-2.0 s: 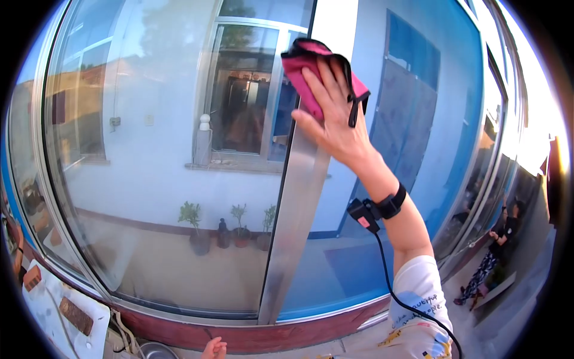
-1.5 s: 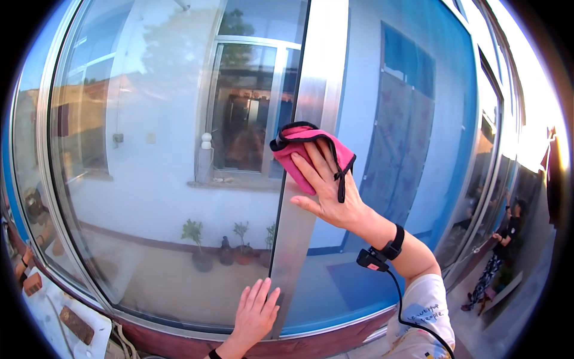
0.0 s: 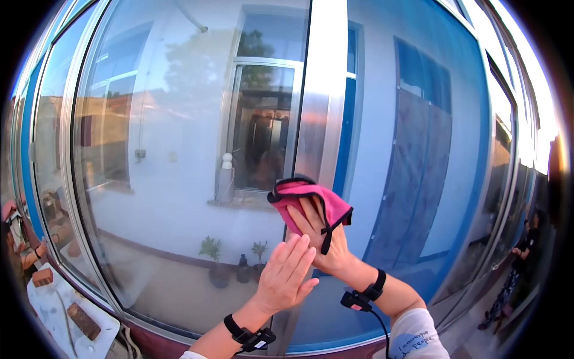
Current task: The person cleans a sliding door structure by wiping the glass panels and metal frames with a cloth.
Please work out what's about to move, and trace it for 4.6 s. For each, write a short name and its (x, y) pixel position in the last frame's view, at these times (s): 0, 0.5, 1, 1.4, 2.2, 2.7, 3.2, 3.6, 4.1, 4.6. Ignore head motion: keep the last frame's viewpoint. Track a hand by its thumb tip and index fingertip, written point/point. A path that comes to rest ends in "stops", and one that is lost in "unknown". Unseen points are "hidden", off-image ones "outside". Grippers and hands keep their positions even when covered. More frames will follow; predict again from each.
pink cloth with black trim: (310, 204) (301, 289) (289, 268) (300, 256) (324, 135) (337, 69) outside (332, 17) (342, 76) (308, 225)
left hand: (317, 280)/(310, 249) (310, 300)/(294, 277) (308, 288)/(289, 273) (317, 262)/(296, 241) (328, 147)/(325, 108) (340, 67)/(340, 38) outside (341, 7)/outside (336, 73)/(347, 52) (322, 249)/(310, 224)
right hand: (295, 238)/(292, 211) (293, 304)/(290, 285) (349, 324)/(344, 318) (363, 327)/(359, 323) (307, 315)/(303, 305) (296, 304)/(295, 291) (300, 312)/(292, 299) (308, 317)/(298, 306) (316, 311)/(311, 304) (319, 316)/(313, 314)

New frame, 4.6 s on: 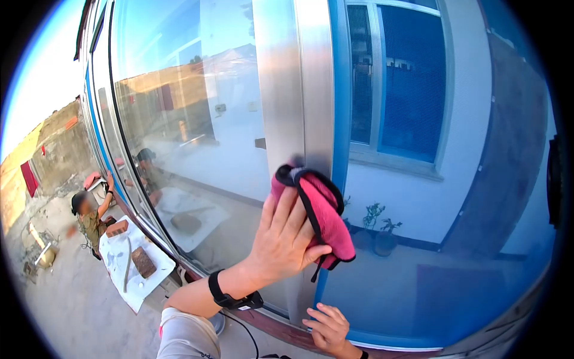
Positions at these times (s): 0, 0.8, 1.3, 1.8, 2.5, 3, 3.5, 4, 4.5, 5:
pink cloth with black trim: (316, 212) (317, 269) (304, 283) (288, 231) (295, 291) (299, 307) (293, 302) (291, 316) (290, 322) (284, 318)
left hand: (330, 251)/(317, 210) (309, 289)/(324, 272) (286, 302)/(304, 296) (200, 302)/(207, 297) (163, 307)/(168, 301) (179, 310)/(187, 305) (178, 310)/(187, 303) (184, 319)/(191, 310) (178, 322)/(184, 313) (168, 319)/(174, 309)
right hand: (318, 322)/(308, 318) (283, 313)/(294, 304) (277, 304)/(305, 295) (278, 229)/(282, 207) (284, 279)/(303, 281) (286, 301)/(304, 305) (286, 300)/(306, 308) (304, 324)/(303, 319) (305, 326)/(302, 319) (303, 321)/(297, 315)

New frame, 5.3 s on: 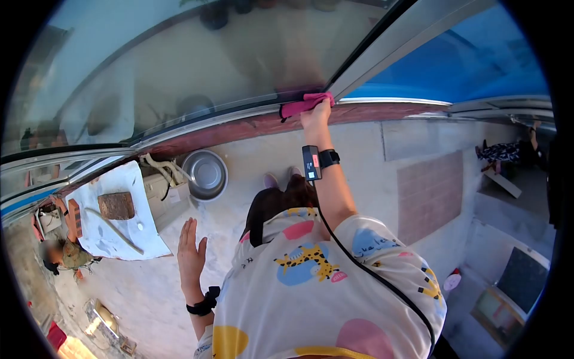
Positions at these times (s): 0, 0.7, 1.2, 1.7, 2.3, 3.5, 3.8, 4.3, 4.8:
pink cloth with black trim: (305, 105) (307, 106) (308, 103) (246, 120) (242, 115) (170, 141) (236, 120) (281, 113) (163, 140)
left hand: (203, 237)/(193, 219) (218, 238)/(208, 219) unknown
right hand: (329, 95)/(317, 91) (328, 95)/(320, 92) (318, 92)/(323, 92) (250, 112)/(260, 105) (242, 107)/(246, 106) (180, 126)/(181, 123) (249, 110)/(251, 106) (285, 101)/(289, 98) (156, 135)/(170, 133)

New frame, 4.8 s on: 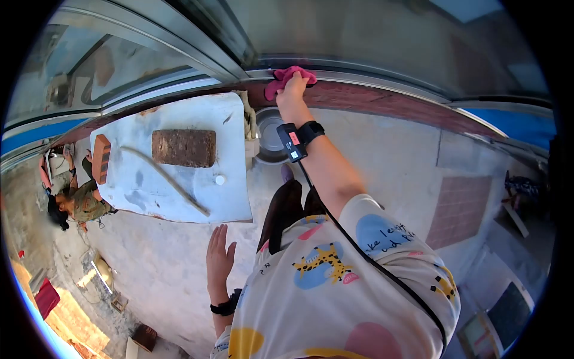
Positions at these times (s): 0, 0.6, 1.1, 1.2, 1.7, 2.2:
pink cloth with black trim: (288, 81) (302, 81) (416, 99) (423, 104) (404, 99) (405, 109)
left hand: (232, 247)/(223, 230) (288, 230)/(303, 211) unknown
right hand: (286, 71)/(296, 76) (325, 78)/(321, 73) (429, 106)/(428, 98) (430, 105)/(430, 97) (420, 104)/(423, 96) (414, 108)/(411, 100)

